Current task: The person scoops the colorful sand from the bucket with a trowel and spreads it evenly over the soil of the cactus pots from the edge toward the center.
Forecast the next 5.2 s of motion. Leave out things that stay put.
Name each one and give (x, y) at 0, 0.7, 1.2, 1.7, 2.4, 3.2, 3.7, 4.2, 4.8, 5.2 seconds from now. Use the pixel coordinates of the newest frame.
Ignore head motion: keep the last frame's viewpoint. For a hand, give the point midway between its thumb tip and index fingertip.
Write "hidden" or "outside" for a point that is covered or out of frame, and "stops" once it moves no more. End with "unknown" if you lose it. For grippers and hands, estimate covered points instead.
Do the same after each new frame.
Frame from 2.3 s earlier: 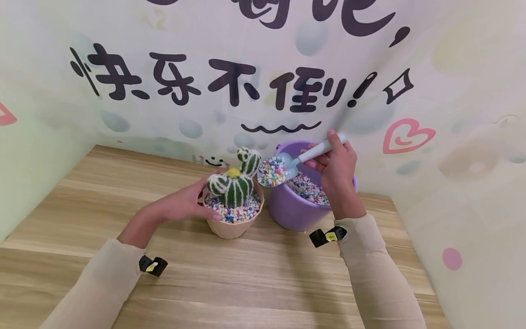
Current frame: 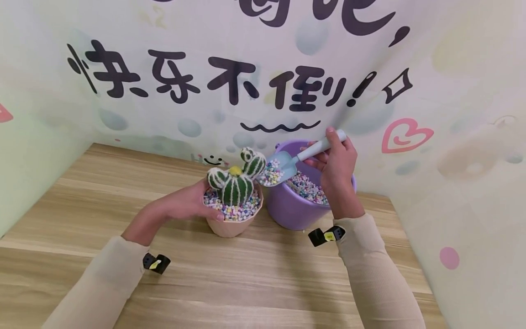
light blue plastic trowel: (296, 159) (297, 158) (297, 158) (296, 157) (296, 156) (293, 154) (289, 154) (294, 152) (309, 148) (319, 147)
right hand: (327, 130) (328, 129) (327, 128) (327, 127) (325, 125) (316, 123) (307, 124) (317, 122) (342, 120) (351, 120)

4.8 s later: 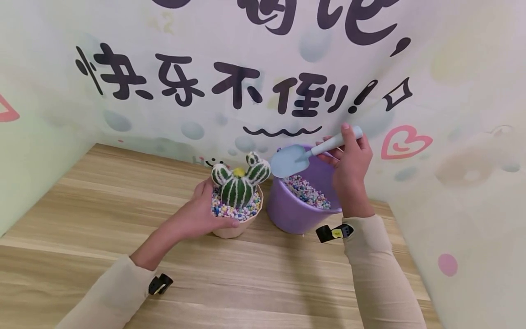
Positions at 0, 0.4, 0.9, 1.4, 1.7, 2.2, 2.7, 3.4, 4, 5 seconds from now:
light blue plastic trowel: (311, 153) (320, 152) (324, 152) (328, 155) (330, 162) (334, 170) (337, 174) (341, 175) (338, 175) (332, 179)
right hand: (343, 126) (352, 127) (348, 128) (338, 129) (338, 134) (339, 143) (342, 147) (349, 152) (348, 154) (341, 157)

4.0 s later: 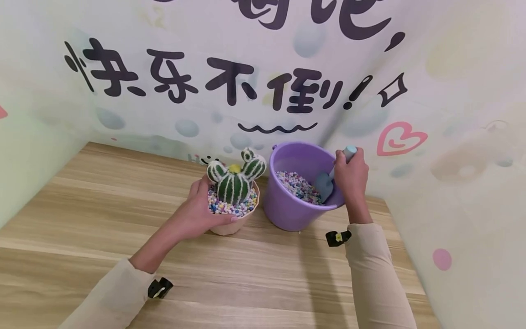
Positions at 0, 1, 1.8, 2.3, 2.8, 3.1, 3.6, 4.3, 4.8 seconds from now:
light blue plastic trowel: (334, 172) (328, 176) (325, 180) (324, 180) (326, 176) (327, 175) (327, 173) stops
right hand: (344, 151) (337, 154) (336, 154) (340, 152) (344, 153) (346, 152) (350, 152) (355, 153) (357, 153)

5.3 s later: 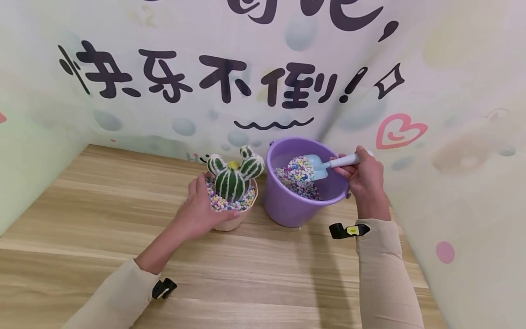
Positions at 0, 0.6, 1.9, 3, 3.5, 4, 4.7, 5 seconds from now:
light blue plastic trowel: (326, 165) (323, 164) (313, 163) (313, 161) (303, 161) (298, 160) (292, 157) (290, 157)
left hand: (222, 191) (221, 189) (219, 186) (223, 187) (221, 185) (218, 182) stops
right hand: (356, 147) (352, 146) (341, 145) (341, 144) (331, 142) (325, 140) (319, 135) (318, 133)

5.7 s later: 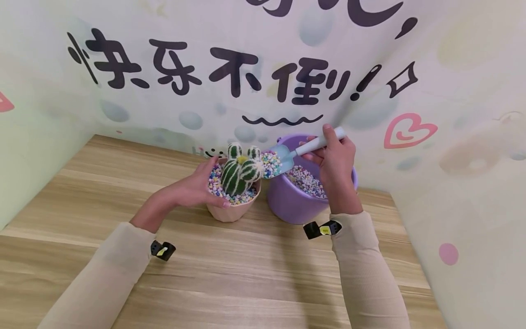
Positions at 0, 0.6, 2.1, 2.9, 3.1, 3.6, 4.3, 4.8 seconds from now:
light blue plastic trowel: (296, 153) (294, 152) (291, 149) (290, 147) (290, 146) (300, 144) (323, 147) (318, 154)
right hand: (325, 127) (323, 126) (316, 119) (314, 117) (311, 116) (328, 117) (355, 124) (341, 131)

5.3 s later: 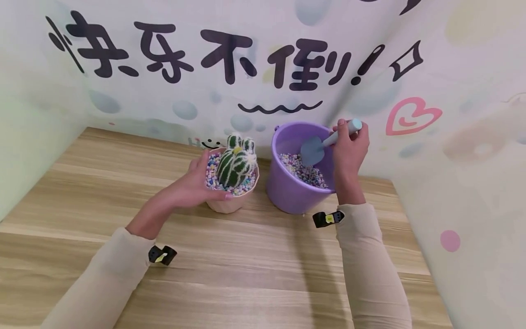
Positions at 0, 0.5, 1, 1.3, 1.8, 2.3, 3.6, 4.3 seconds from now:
light blue plastic trowel: (325, 143) (326, 144) (324, 147) (321, 149) (323, 154) (324, 157) (321, 148) (322, 144)
right hand: (342, 120) (332, 124) (330, 129) (325, 131) (333, 130) (341, 131) (352, 131) (355, 130)

